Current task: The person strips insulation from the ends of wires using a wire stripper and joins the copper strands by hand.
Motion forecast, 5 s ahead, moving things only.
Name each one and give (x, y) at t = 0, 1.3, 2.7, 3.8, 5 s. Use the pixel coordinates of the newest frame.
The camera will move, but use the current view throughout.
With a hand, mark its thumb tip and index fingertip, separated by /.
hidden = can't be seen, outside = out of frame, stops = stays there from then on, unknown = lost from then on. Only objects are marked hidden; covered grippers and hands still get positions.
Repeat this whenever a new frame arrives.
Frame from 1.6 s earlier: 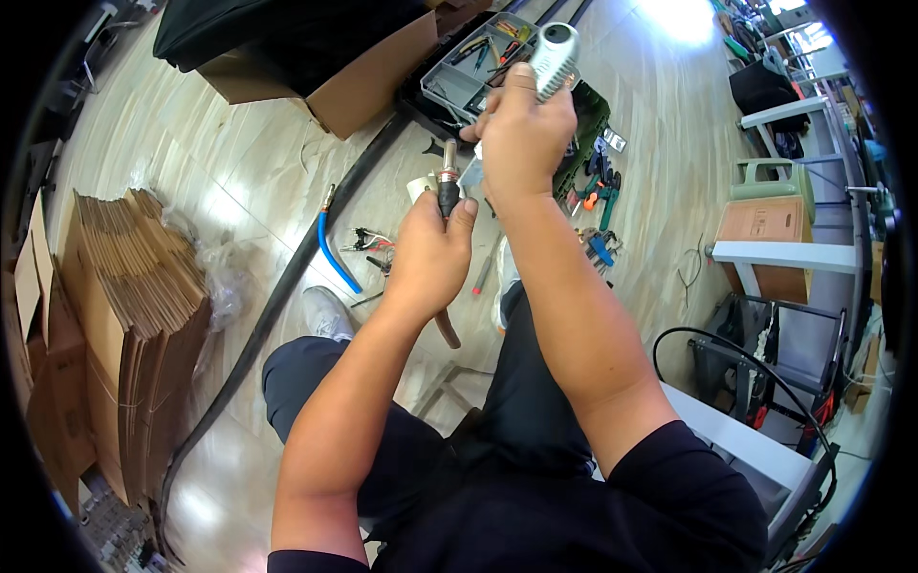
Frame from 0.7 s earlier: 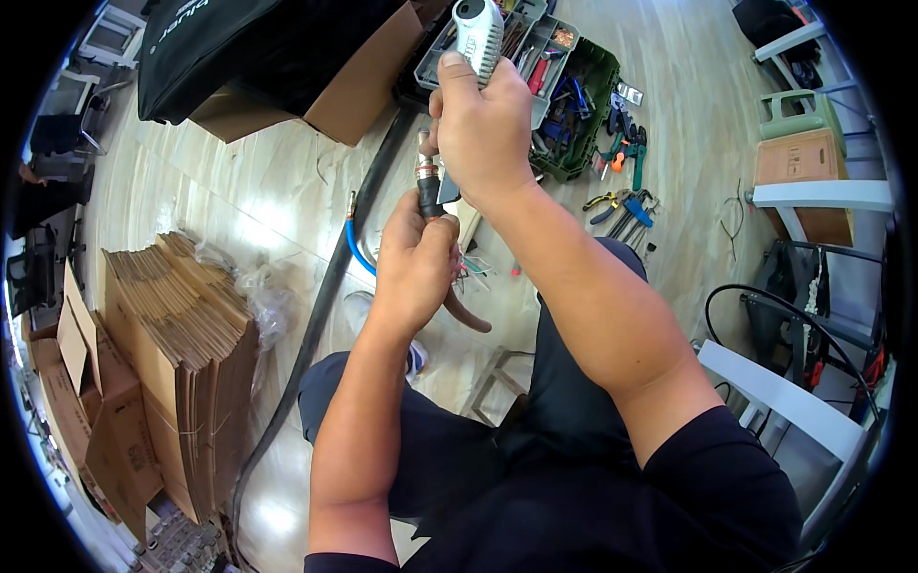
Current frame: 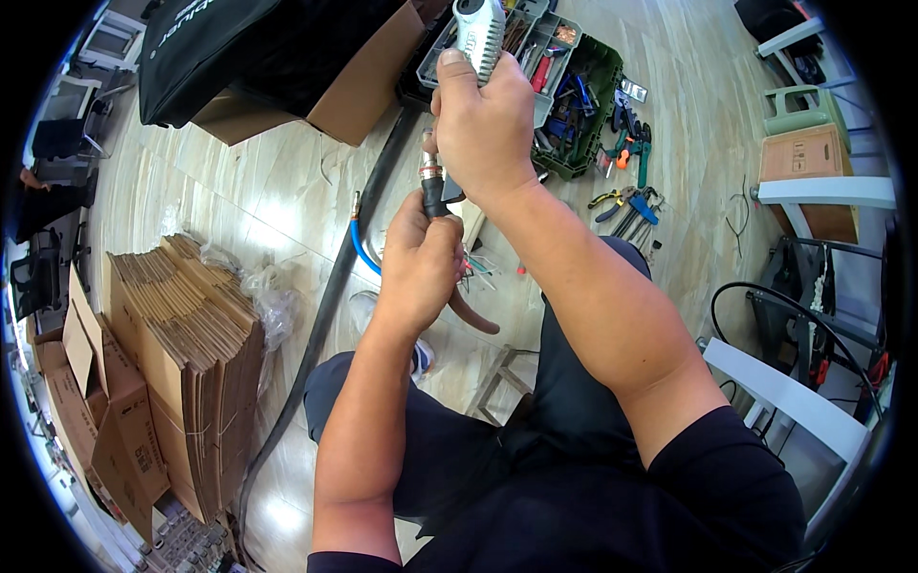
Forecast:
silver utility knife: (476, 54) (454, 54) (457, 62) (451, 62) (466, 59)
brown cable with metal pin: (445, 265) (437, 197) (440, 178) (446, 176) (445, 183)
left hand: (454, 218)/(456, 208) (464, 198)/(447, 211) (463, 190)/(452, 210) stops
right hand: (447, 54)/(452, 75) (431, 61)/(448, 76) (459, 52)/(472, 65) (458, 48)/(466, 66) (457, 52)/(474, 67)

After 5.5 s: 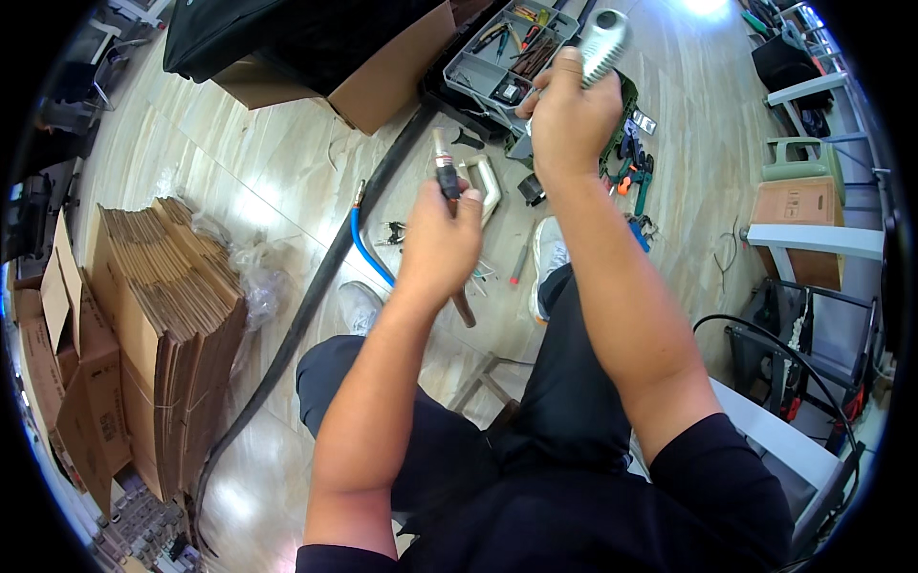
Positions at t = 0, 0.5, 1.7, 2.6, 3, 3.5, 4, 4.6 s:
silver utility knife: (590, 66) hidden (502, 309) stops
brown cable with metal pin: (452, 246) (405, 249) (425, 257) (444, 297) (446, 306) (450, 296) (447, 263) (447, 287)
gray screwdriver with red cap: (522, 256) hidden (518, 235) (477, 279) (485, 269) (511, 273) (518, 269) (540, 250)
black and orange insulation sleeve: (448, 182) (402, 192) (408, 158) (416, 184) (416, 189) (437, 186) (444, 181) (450, 188)
left hand: (469, 195)/(460, 196) (421, 211)/(417, 192) (420, 183)/(428, 167) (429, 211)/(447, 194) (420, 215)/(448, 201) (438, 212)/(457, 192) (447, 210)/(444, 181) (431, 210)/(424, 187)
right hand: (568, 50)/(562, 68) (496, 271)/(501, 270) (526, 262)/(519, 220) (491, 320)/(491, 268) (496, 301)/(482, 258) (525, 306)/(511, 270) (530, 296)/(506, 295) (566, 275)/(541, 262)

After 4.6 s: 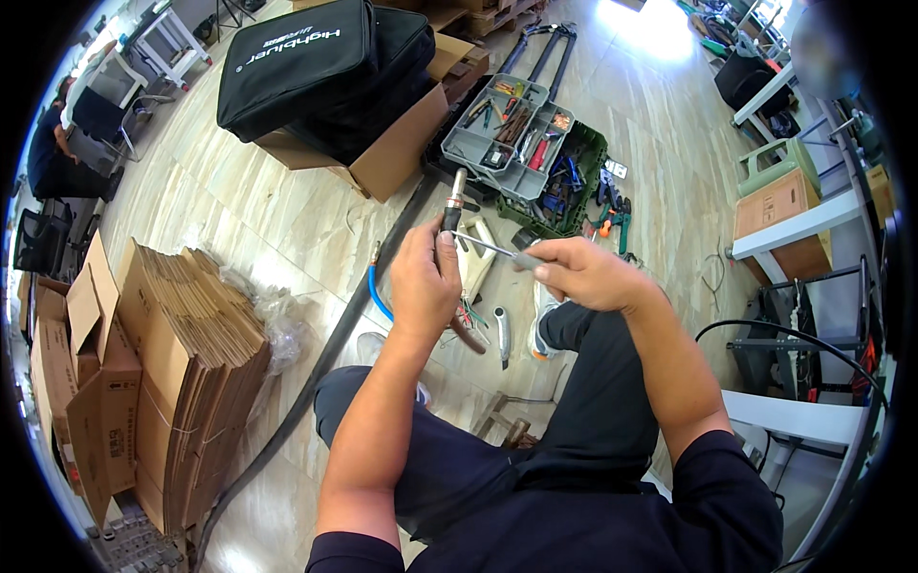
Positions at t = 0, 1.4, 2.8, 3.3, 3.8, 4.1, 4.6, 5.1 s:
brown cable with metal pin: (452, 294) (428, 258) (442, 272) (448, 243) (452, 236) (451, 235) (483, 242) (471, 243)
gray screwdriver with red cap: (519, 259) (444, 290) (460, 317) (461, 258) (450, 252) (451, 248) (476, 197) (465, 225)
black and orange insulation sleeve: (450, 219) (407, 224) (415, 239) (420, 214) (428, 215) (425, 214) (428, 202) (435, 218)
left hand: (437, 234)/(432, 221) (409, 236)/(402, 231) (410, 243)/(405, 256) (412, 225)/(426, 232) (431, 220)/(431, 232) (424, 212)/(434, 233) (413, 195)/(437, 211) (428, 198)/(443, 213)
right hand: (540, 272)/(522, 269) (448, 300)/(450, 280) (475, 314)/(467, 286) (450, 276)/(458, 258) (458, 259)/(464, 239) (453, 257)/(460, 238) (465, 209)/(453, 236) (449, 238)/(465, 240)

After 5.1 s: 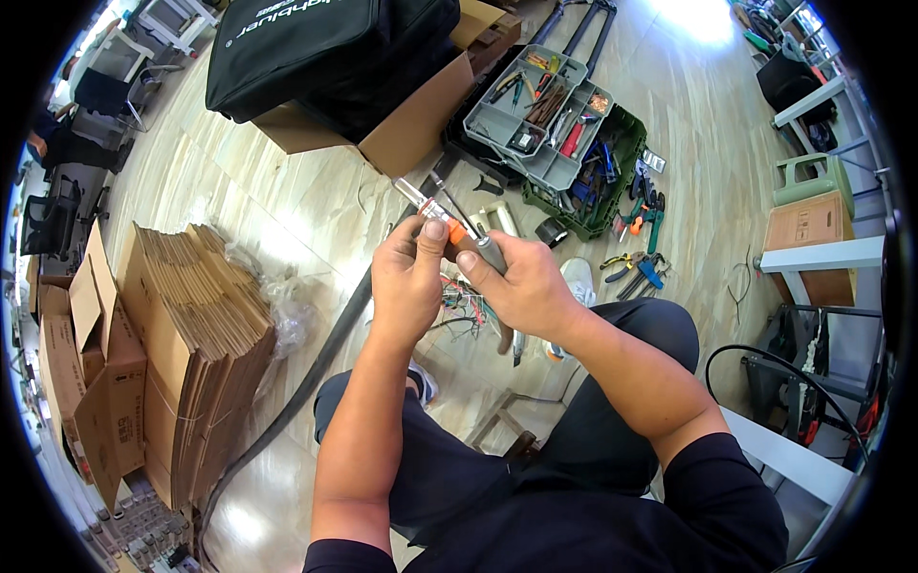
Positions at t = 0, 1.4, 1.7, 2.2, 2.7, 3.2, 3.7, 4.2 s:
brown cable with metal pin: (488, 275) (571, 298) (523, 282) (405, 278) stops
gray screwdriver with red cap: (482, 244) (535, 251) (498, 238) (448, 201) (473, 198) (508, 219) (510, 298) (510, 298)
black and orange insulation sleeve: (446, 239) (397, 234) (359, 255) (340, 250) (356, 252) (367, 265) (384, 281) (399, 272)
left hand: (438, 218)/(456, 230) (377, 226)/(396, 228) (346, 242)/(361, 245) (341, 247)/(355, 252) (361, 242)/(373, 247) (372, 241)/(387, 246) (397, 241)/(403, 259) (407, 248)/(418, 254)
right hand: (462, 262)/(482, 261) (531, 261)/(544, 259) (494, 248)/(506, 246) (428, 207)/(427, 216) (452, 210)/(443, 204) (483, 239)/(483, 233) (436, 265)/(444, 247) (433, 250)/(428, 266)

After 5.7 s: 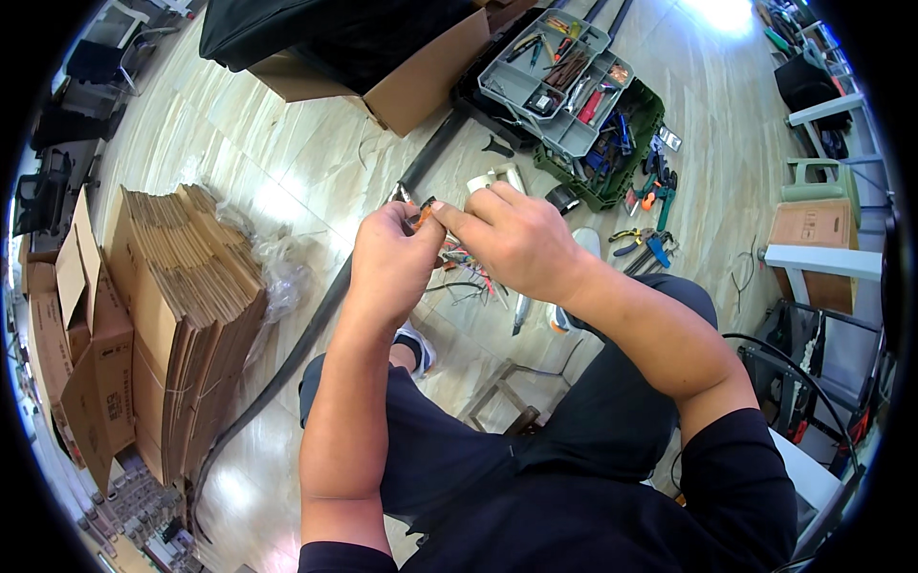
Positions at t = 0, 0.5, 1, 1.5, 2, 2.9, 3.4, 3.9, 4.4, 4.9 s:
black and orange insulation sleeve: (423, 213) (433, 215) (444, 214) (463, 247) (481, 280) hidden hidden hidden hidden hidden
thin white wire with sensor tip: hidden (451, 222) (471, 198) (494, 196) (521, 188) (581, 127) (571, 174) (499, 234) (507, 235) (482, 231)
thin dark wire with sensor tip: hidden hidden hidden hidden hidden (479, 248) (462, 241) (468, 241) (474, 240) hidden
left hand: (448, 209)/(433, 224) (444, 219)/(438, 222) (447, 220)/(438, 229) (370, 207)/(376, 194) (420, 222)/(402, 200) (481, 254)/(483, 254) (469, 251)/(464, 252) (475, 248)/(465, 249) (473, 246)/(470, 250) (466, 231)/(456, 232)
right hand: (475, 236)/(453, 210) (467, 228)/(455, 213) (481, 207)/(472, 200) (492, 194)/(488, 191) (517, 136)/(491, 145) (624, 69)/(609, 73) (586, 101)/(596, 78) (491, 240)/(483, 227) (494, 239)/(491, 228) (483, 228)/(486, 222)

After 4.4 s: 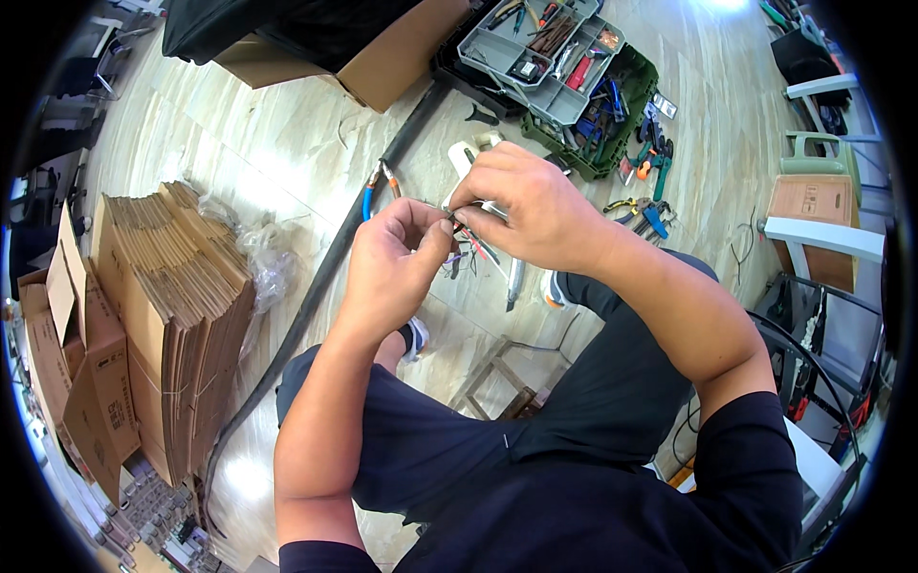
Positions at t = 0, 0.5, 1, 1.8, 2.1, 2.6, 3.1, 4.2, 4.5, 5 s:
thin white wire with sensor tip: (483, 211) (456, 207) (462, 229) (469, 257) (469, 252) (455, 244) (474, 239) (494, 230) (500, 228) (454, 167)
thin dark wire with sensor tip: (448, 218) hidden hidden (437, 229) (436, 217) (437, 193) (411, 188) (433, 203) (439, 207) (425, 188)
left hand: (447, 224)/(445, 229) (440, 208)/(430, 210) (440, 196)/(433, 196) (426, 206)/(417, 209) (432, 208)/(422, 208) (435, 191)/(429, 190) (412, 188)/(408, 188) (439, 187)/(434, 183) (448, 179)/(441, 183) (428, 164)/(427, 165)
right hand: (470, 216)/(465, 204) (457, 204)/(461, 197) (459, 190)/(460, 180) (443, 208)/(445, 196) (448, 200)/(449, 191) (451, 180)/(456, 175) (431, 190)/(432, 174) (442, 181)/(456, 169) (455, 167)/(464, 158) (449, 145)/(459, 143)

